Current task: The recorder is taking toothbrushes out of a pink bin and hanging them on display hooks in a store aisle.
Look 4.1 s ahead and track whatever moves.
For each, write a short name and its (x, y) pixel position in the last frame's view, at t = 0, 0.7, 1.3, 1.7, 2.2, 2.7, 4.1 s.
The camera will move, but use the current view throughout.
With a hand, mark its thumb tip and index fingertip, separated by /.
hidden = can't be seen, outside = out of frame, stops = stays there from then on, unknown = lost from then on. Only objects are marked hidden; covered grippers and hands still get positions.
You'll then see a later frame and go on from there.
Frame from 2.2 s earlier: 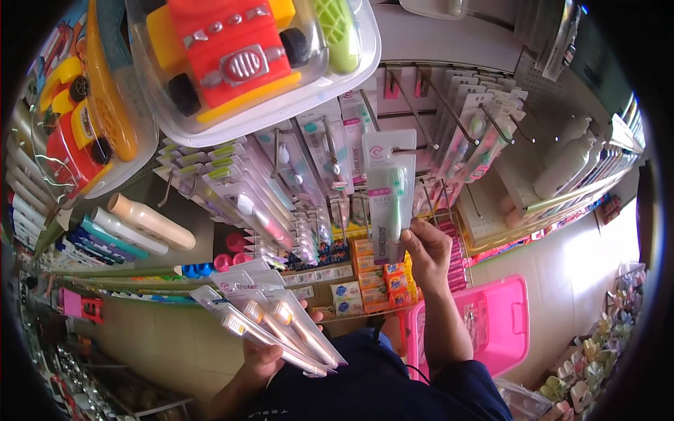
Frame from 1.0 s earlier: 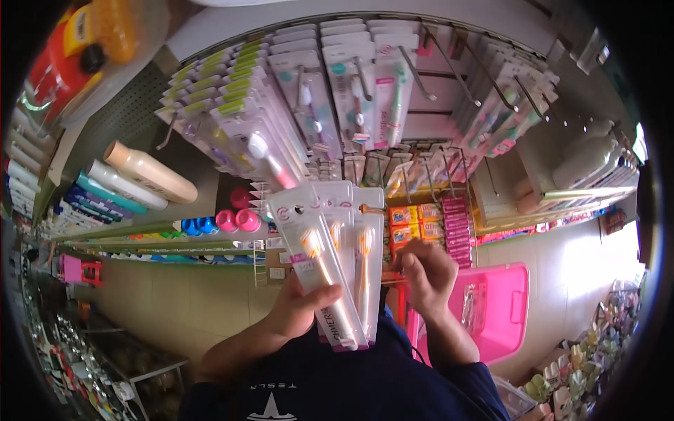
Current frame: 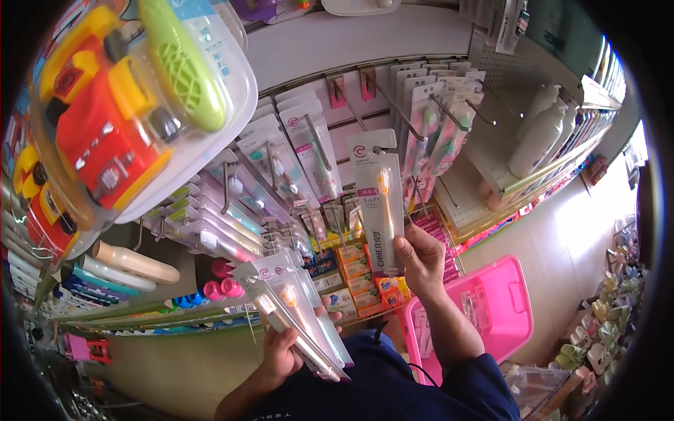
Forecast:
orange toothbrush pack: (380, 203) (343, 131) (343, 131) (343, 131) (343, 131) hidden hidden
orange toothbrush pack: (292, 325) (284, 331) (301, 299) (379, 198) (352, 154) (346, 141) (346, 141)
orange toothbrush pack: (306, 316) (300, 316) (308, 277) (290, 314) (301, 321) (309, 328) (354, 146)
green toothbrush pack: (329, 326) (326, 330) (323, 328) (322, 326) (320, 316) (328, 312) (309, 312)
left hand: (291, 331)/(317, 306) (291, 343)/(317, 315) (307, 325)/(316, 291) (285, 321)/(303, 303) (297, 331)/(315, 313) (309, 337)/(329, 313) (326, 339)/(322, 303)
right hand: (394, 240)/(394, 250) (374, 172)/(378, 167) (342, 345)/(347, 333) (395, 244)/(390, 246) (372, 185)/(365, 186) (373, 235)/(375, 235) (366, 184)/(368, 180)

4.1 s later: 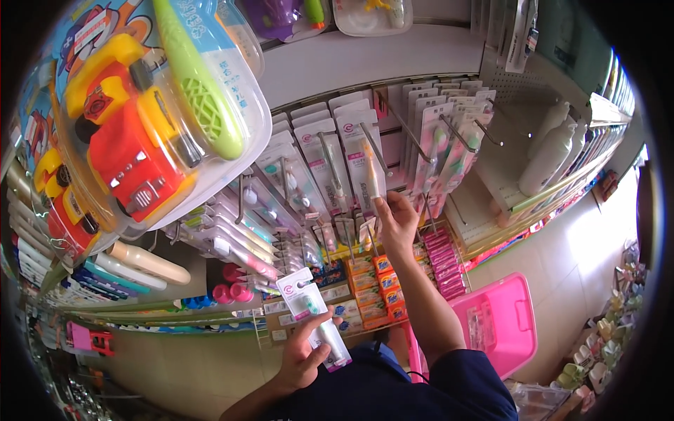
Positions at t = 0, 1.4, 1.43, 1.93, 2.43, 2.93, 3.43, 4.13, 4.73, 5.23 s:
green toothbrush pack: (315, 320) (355, 311) (356, 311) (408, 330) (395, 336) (405, 329) (409, 334) (297, 367) (359, 341) (339, 332)
purple toothbrush pack: hidden hidden hidden hidden hidden hidden (466, 350) (363, 364) (375, 334) (358, 316)
purple toothbrush pack: hidden hidden hidden hidden hidden hidden (467, 320) (351, 326) (367, 301) (336, 280)
pink toothbrush pack: hidden hidden hidden hidden hidden hidden (440, 352) (335, 357) hidden hidden
left hand: (329, 347)/(328, 313) (351, 335)/(364, 329) (353, 335)/(364, 329) (392, 354)/(397, 356) (389, 354)/(391, 356) (397, 353)/(399, 353) (400, 362)/(404, 355) (311, 364)/(337, 363) (342, 345)/(361, 337) (332, 350)/(349, 332)
right hand: (377, 199)/(379, 195) (350, 366)/(352, 358) (360, 362)/(361, 357) (434, 360)/(450, 357) (419, 357)/(436, 351) (423, 356)/(430, 352) (441, 366)/(442, 351) (348, 374)/(353, 355) (370, 347)/(386, 318) (340, 370)/(357, 354)

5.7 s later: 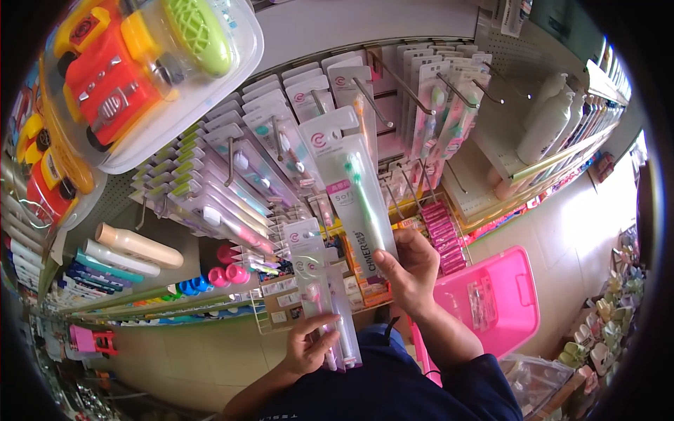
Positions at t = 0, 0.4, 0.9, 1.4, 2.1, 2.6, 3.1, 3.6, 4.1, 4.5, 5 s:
green toothbrush pack: (354, 198) (336, 176) (324, 139) stops
purple toothbrush pack: (343, 310) (333, 301) (330, 307) (366, 295) (356, 313) (365, 293) (418, 223) (387, 176) (366, 127) (366, 128) (358, 82)
purple toothbrush pack: (310, 258) (297, 250) (295, 250) (353, 229) (344, 313) (336, 308) (329, 299) (323, 301) (324, 299) (326, 298) (326, 280)
pink toothbrush pack: (320, 318) (309, 314) (311, 316) (338, 286) (329, 326) (318, 310) (307, 307) (304, 312) (302, 310) (303, 308) (299, 293)
left hand: (333, 336)/(334, 320) (331, 340)/(330, 328) (333, 342)/(334, 331) (351, 316)/(318, 259) (328, 335)/(353, 302) (317, 337)/(331, 296) (324, 329)/(323, 300) (320, 330)/(319, 303) (321, 329)/(320, 302) (321, 327)/(320, 303) (322, 315)/(315, 289)
right hand: (373, 257)/(384, 244) (351, 226)/(361, 219) (356, 205)/(369, 197) (365, 332)/(359, 317) (351, 345)/(364, 329) (361, 340)/(369, 307) (410, 276)/(435, 240) (401, 239)/(415, 211) (385, 179)/(390, 168) (379, 179)/(385, 169) (343, 316)/(341, 312)

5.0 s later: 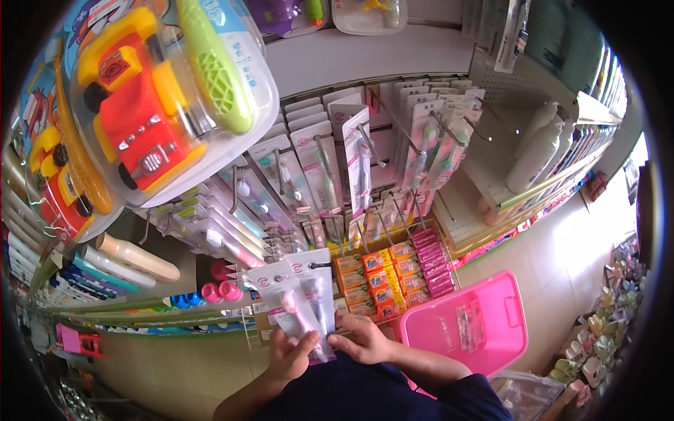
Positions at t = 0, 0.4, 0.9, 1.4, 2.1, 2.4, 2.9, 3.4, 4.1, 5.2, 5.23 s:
purple toothbrush pack: (319, 302) (378, 215) (363, 170) stops
pink toothbrush pack: (292, 313) (296, 314) (301, 320) (326, 256) (328, 183) (320, 178) stops
left hand: (313, 334)/(307, 310) (313, 329)/(305, 301) (310, 330)/(313, 312) (334, 275)/(333, 260) (336, 322)/(325, 291) (324, 341)/(322, 321) (330, 344)/(328, 324) (332, 346)/(330, 328) (332, 346)/(332, 329) stops
right hand: (333, 336)/(332, 331) (384, 251)/(381, 256) (378, 202)/(377, 203) (344, 295)/(345, 285) (354, 222)/(357, 220) (379, 233)/(381, 230) (360, 104)/(369, 100) (355, 101)/(354, 101) (362, 101)/(364, 99) (366, 114)/(367, 110) (366, 114)/(367, 110)

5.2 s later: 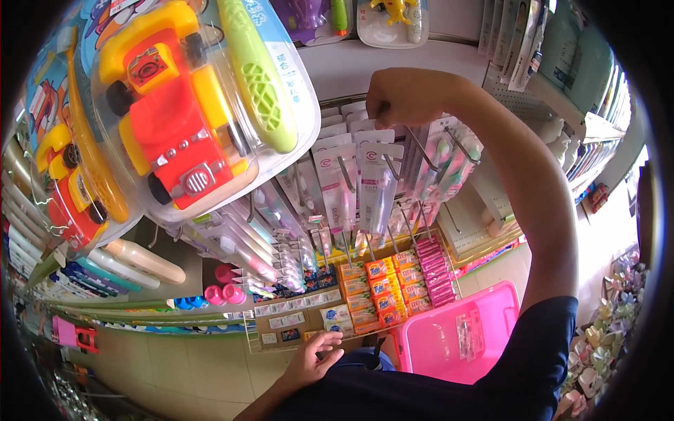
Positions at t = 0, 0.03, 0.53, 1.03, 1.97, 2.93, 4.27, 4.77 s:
purple toothbrush pack: (373, 136) (373, 136) (370, 156) (368, 147) (370, 137) stops
right hand: (383, 127)/(384, 123) (383, 127)/(384, 123) (381, 126)/(384, 122) (392, 137)/(391, 130) (380, 123)/(380, 121) (367, 112)/(375, 103) (401, 152)/(402, 144) (396, 143)/(398, 137)

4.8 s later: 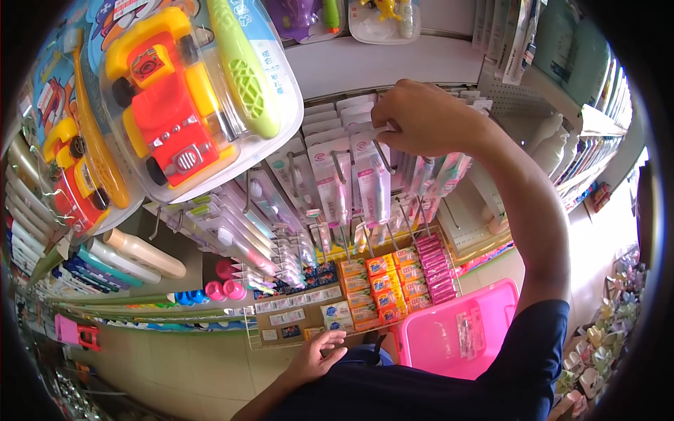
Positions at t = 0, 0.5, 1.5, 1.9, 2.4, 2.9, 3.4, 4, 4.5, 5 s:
bunch of cream toothbrush packs: (470, 333) (470, 333) (470, 333) (468, 326) (459, 328) (460, 347) (361, 391) (314, 382) (352, 332) (341, 322)
left hand: (344, 351)/(343, 335) (338, 364)/(337, 349) (367, 414)/(369, 398) (373, 415)/(370, 404) (386, 407)/(385, 397) (398, 399)/(398, 387) (357, 387)/(369, 381) (315, 376)/(323, 359) (345, 333)/(350, 316) (330, 320)/(336, 298)
right hand: (389, 137)/(391, 131) (424, 268)/(433, 269) (439, 356)/(443, 352) (455, 340)/(478, 329) (450, 342)/(459, 338) (455, 346)/(456, 344) (359, 404)/(374, 382) (353, 398)/(346, 375) (382, 343)/(379, 332) (390, 335)/(379, 337)

